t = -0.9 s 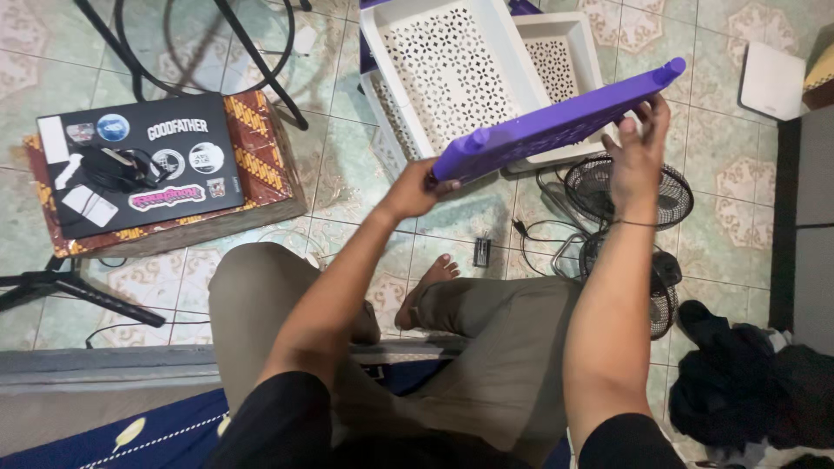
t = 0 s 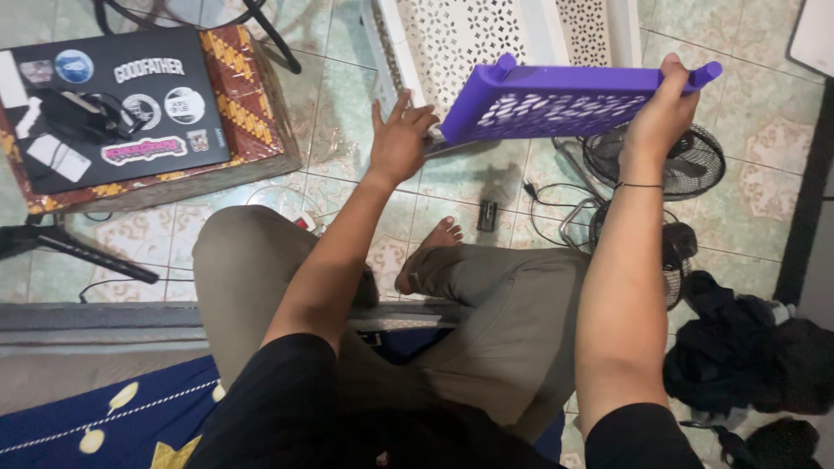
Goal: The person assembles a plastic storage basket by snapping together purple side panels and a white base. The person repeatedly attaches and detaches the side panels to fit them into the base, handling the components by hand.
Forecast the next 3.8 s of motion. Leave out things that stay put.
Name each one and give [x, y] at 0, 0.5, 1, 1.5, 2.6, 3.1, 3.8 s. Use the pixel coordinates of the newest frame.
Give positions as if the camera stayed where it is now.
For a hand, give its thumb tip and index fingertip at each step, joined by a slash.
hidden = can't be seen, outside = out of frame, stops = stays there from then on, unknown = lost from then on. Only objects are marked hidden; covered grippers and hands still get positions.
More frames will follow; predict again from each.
purple perforated side panel: [573, 102] [534, 69] [532, 72] [518, 77] [493, 80] [502, 95] [468, 93]
partly assembled white and purple basket rack: [463, 55] [483, 92] [492, 101] [488, 90] [482, 23] [507, 16] outside
left hand: [425, 141]/[436, 121] [412, 122]/[406, 74] [433, 92]/[426, 76] [426, 98]/[419, 76] [418, 95]/[410, 69] [423, 30]/[417, 35] [385, 47]/[373, 69]
right hand: [678, 60]/[666, 65] [647, 38]/[639, 57] [665, 41]/[651, 42] [636, 42]/[627, 44] [554, 95]/[568, 74] [610, 61]/[596, 51] [604, 41]/[571, 41]

